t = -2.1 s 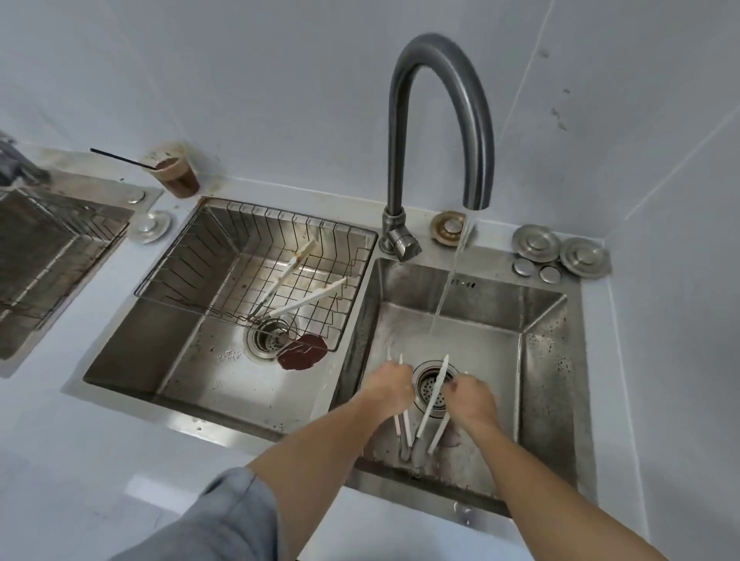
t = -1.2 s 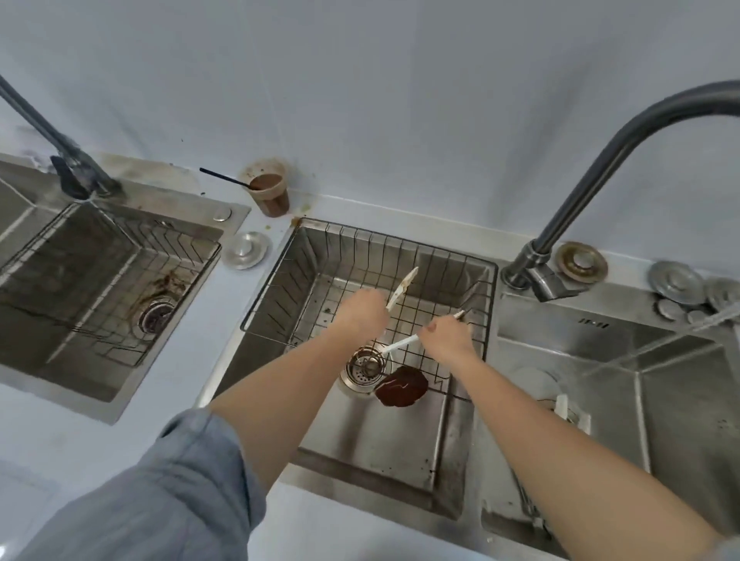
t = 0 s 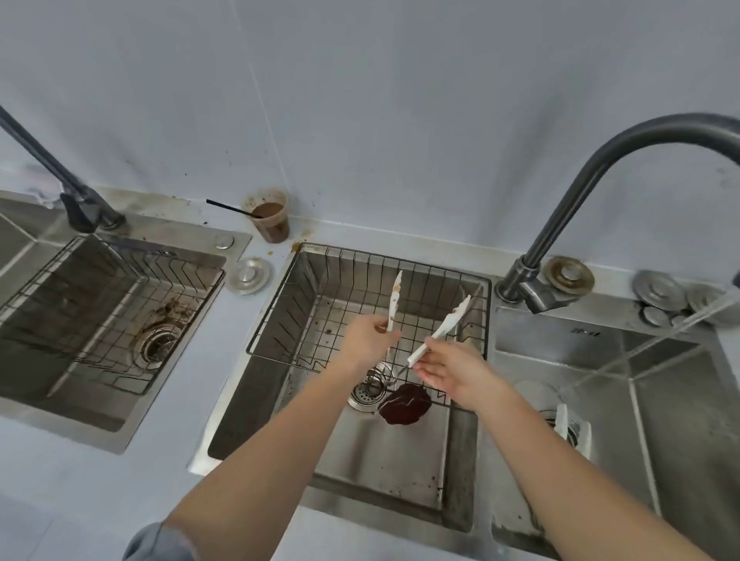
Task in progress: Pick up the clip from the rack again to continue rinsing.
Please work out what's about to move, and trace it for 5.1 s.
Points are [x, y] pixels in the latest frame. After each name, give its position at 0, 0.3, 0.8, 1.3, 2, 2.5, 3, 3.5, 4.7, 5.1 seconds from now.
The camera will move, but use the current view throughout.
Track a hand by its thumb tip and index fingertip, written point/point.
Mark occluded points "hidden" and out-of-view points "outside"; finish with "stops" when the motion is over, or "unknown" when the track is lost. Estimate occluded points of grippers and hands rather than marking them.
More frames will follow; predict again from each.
white tongs with metal hinge: [412, 332] [463, 354] [524, 431] [564, 412] [579, 395] [573, 395] [588, 410] [596, 427] [601, 427] [605, 416]
left hand: [398, 332]/[399, 335] [459, 361]/[454, 357] [525, 438]/[517, 430] [554, 420]/[558, 408] [583, 365]/[564, 389] [565, 383]/[565, 393] [582, 377]/[599, 406] [600, 378]/[607, 419] [589, 361]/[602, 408] [594, 378]/[624, 400]
right hand: [422, 343]/[418, 348] [486, 375]/[482, 378] [566, 471]/[560, 476] [603, 426]/[598, 427] [611, 407]/[607, 412] [609, 416]/[603, 419] [622, 435]/[610, 432] [636, 454]/[621, 452] [645, 455]/[637, 453] [659, 445]/[657, 453]

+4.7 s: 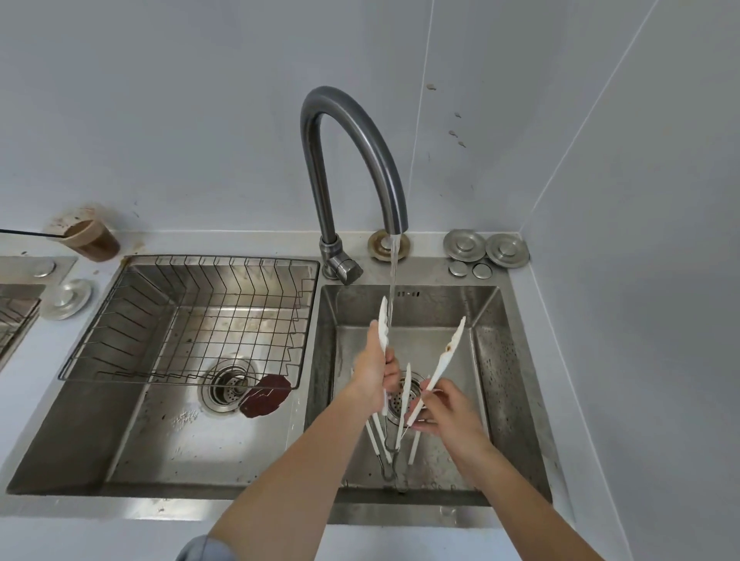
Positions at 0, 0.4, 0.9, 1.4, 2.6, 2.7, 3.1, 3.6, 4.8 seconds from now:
white tongs with metal hinge: [409, 376] [409, 365] [401, 357] [404, 367] [363, 363] [363, 363] [377, 360] stops
left hand: [376, 319]/[382, 358] [382, 333]/[404, 347] [384, 320]/[387, 353] [390, 331]/[396, 350] [311, 306]/[322, 315] [318, 304]/[324, 312] [349, 297]/[345, 309] [349, 296]/[347, 307] [341, 312]/[362, 325]
right hand: [422, 391]/[416, 391] [417, 379]/[417, 387] [394, 383]/[396, 382] [391, 397]/[393, 397] [382, 349]/[368, 356] [382, 345]/[367, 354] [394, 350]/[379, 360] [391, 351]/[386, 347] [376, 315]/[376, 314]

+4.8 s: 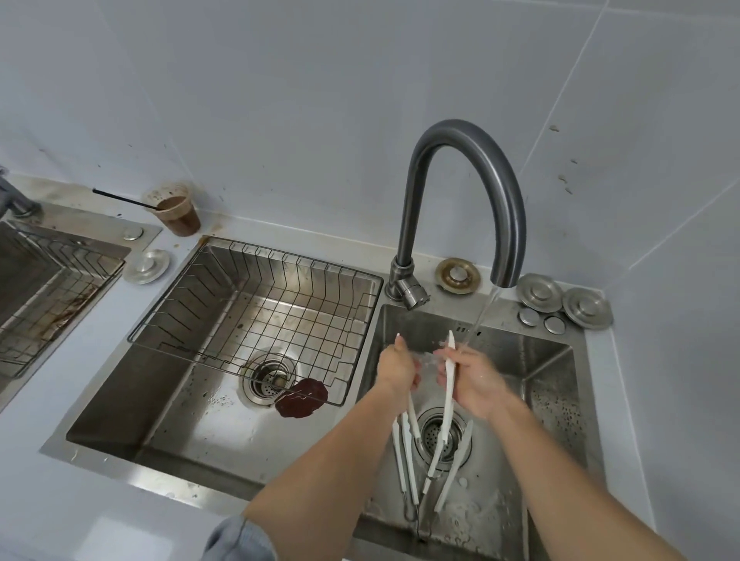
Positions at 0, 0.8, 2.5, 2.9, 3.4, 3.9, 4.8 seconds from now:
white tongs with metal hinge: [430, 399] [444, 415] [428, 398] [440, 406] [450, 405] [441, 408] [454, 406]
white tongs with metal hinge: [416, 457] [416, 457] [416, 457] [416, 457] [416, 457] [430, 411] [452, 413]
white tongs with metal hinge: [435, 468] [435, 468] [435, 468] [435, 468] [435, 468] [434, 418] [455, 417]
left hand: [399, 337]/[418, 356] [417, 368]/[413, 355] [432, 353]/[419, 330] [397, 358]/[414, 363] [411, 456]/[392, 431] [403, 397]/[404, 388] [412, 371]/[443, 388]
right hand: [437, 351]/[438, 350] [476, 368]/[473, 371] [432, 371]/[423, 384] [465, 384]/[463, 366] [470, 385]/[477, 361] [466, 392]/[461, 377] [473, 419]/[490, 383]

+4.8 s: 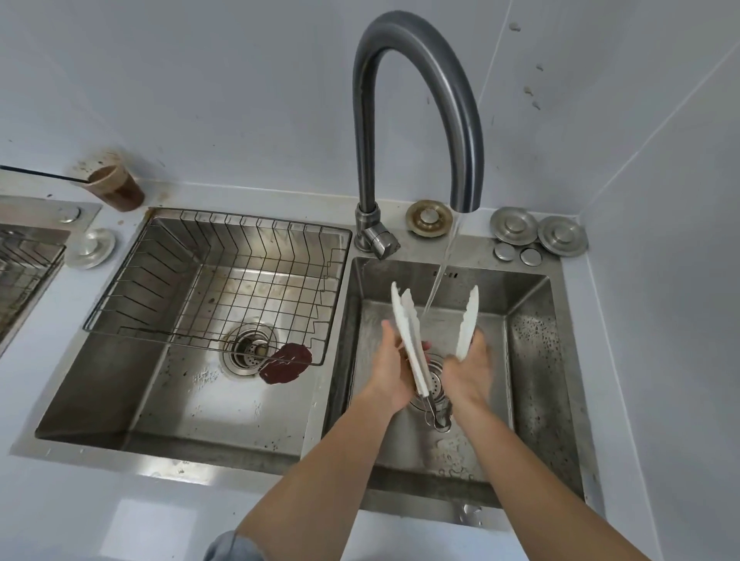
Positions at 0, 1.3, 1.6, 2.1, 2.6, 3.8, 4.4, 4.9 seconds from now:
white tongs with metal hinge: [435, 349] [449, 330] [440, 330] [441, 333] [405, 331] [397, 340] [456, 347] [455, 331]
white tongs with metal hinge: [431, 356] [442, 332] [434, 332] [435, 334] [400, 333] [397, 344] [454, 352] [452, 337]
white tongs with metal hinge: [435, 360] [446, 335] [438, 334] [440, 335] [406, 335] [402, 344] [461, 354] [459, 340]
left hand: [390, 321]/[423, 334] [434, 301]/[416, 282] [430, 298]/[417, 289] [426, 301]/[433, 307] [390, 294]/[366, 276] [380, 323]/[354, 308] [449, 324]/[423, 294] [447, 286]/[437, 290]
right hand: [454, 359]/[469, 322] [439, 337]/[481, 281] [432, 341]/[469, 285] [434, 325]/[469, 281] [409, 315]/[407, 312] [409, 306]/[418, 281] [451, 331]/[495, 300] [445, 328]/[491, 296]

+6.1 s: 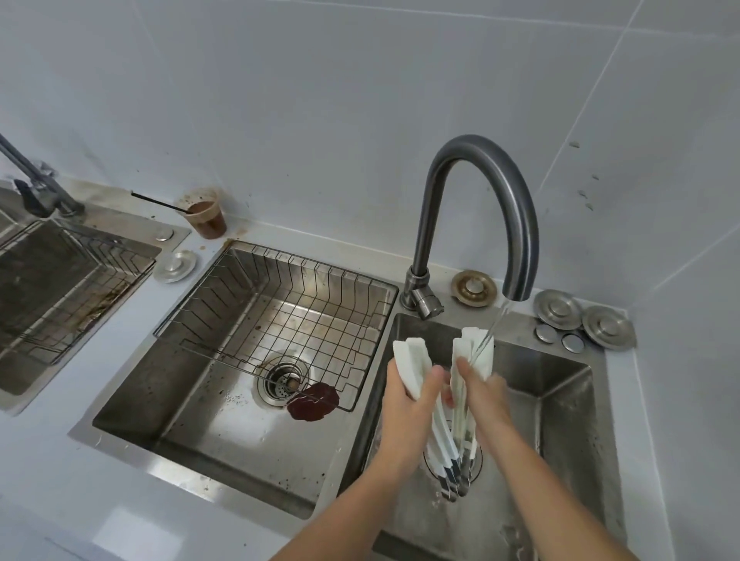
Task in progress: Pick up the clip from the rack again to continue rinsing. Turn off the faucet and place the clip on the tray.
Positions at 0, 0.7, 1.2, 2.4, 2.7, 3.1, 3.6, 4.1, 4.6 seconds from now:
white tongs with metal hinge: [445, 399] [460, 412] [480, 443] [471, 451] [474, 465] [470, 488] [483, 541] outside hidden
white tongs with metal hinge: [445, 403] [460, 415] [480, 446] [470, 454] [472, 467] [468, 491] [480, 544] outside hidden
white tongs with metal hinge: [449, 405] [465, 418] [485, 450] [474, 457] [476, 472] [471, 496] [483, 550] outside hidden
left hand: [444, 368]/[431, 360] [376, 327]/[418, 349] [427, 288]/[467, 317] [472, 418]/[457, 419] [477, 434]/[466, 445] [470, 460]/[470, 476] [483, 503]/[486, 518] outside unknown
right hand: [456, 358]/[447, 373] [484, 380]/[482, 377] [508, 410]/[508, 404] [493, 427]/[492, 437] [492, 442]/[480, 459] [501, 463]/[497, 481] [531, 541]/[525, 546] outside unknown

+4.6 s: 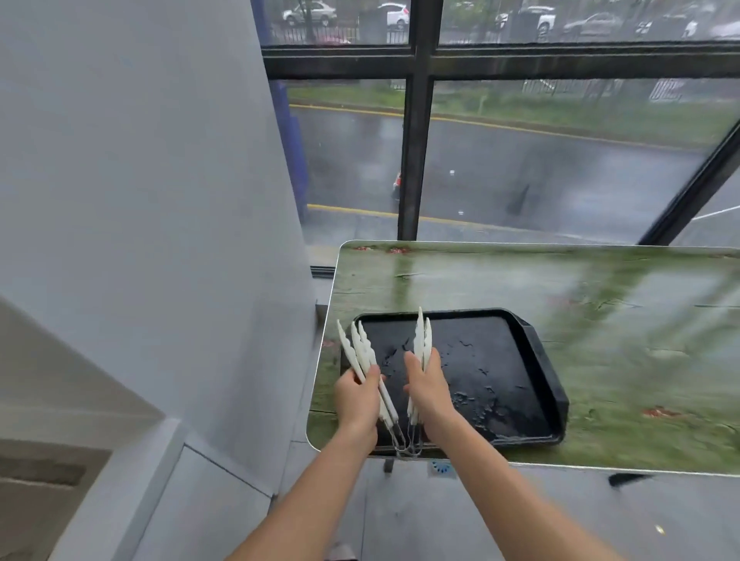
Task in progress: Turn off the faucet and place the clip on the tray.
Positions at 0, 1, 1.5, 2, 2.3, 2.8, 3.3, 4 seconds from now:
white tongs with metal hinge: [392, 377] [396, 362] [391, 363] [391, 362] [391, 361] [357, 351] [354, 346] [426, 342]
white tongs with metal hinge: [394, 379] [399, 361] stops
white tongs with metal hinge: [398, 381] [404, 363] [407, 364] [407, 364] [408, 363] [407, 366] [404, 362] [482, 345]
left hand: [374, 367]/[380, 370] [382, 356]/[382, 360] [368, 359]/[368, 359] [414, 385]/[376, 347] [407, 379]/[366, 347] [373, 366]/[332, 349] [372, 364]/[335, 346] [440, 361]/[416, 346]
right hand: [405, 350]/[425, 341] [411, 355]/[417, 352] [405, 348]/[436, 342] [422, 386]/[441, 362] [416, 385]/[440, 361] [381, 367]/[435, 351] [387, 369]/[430, 348] [469, 362]/[499, 353]

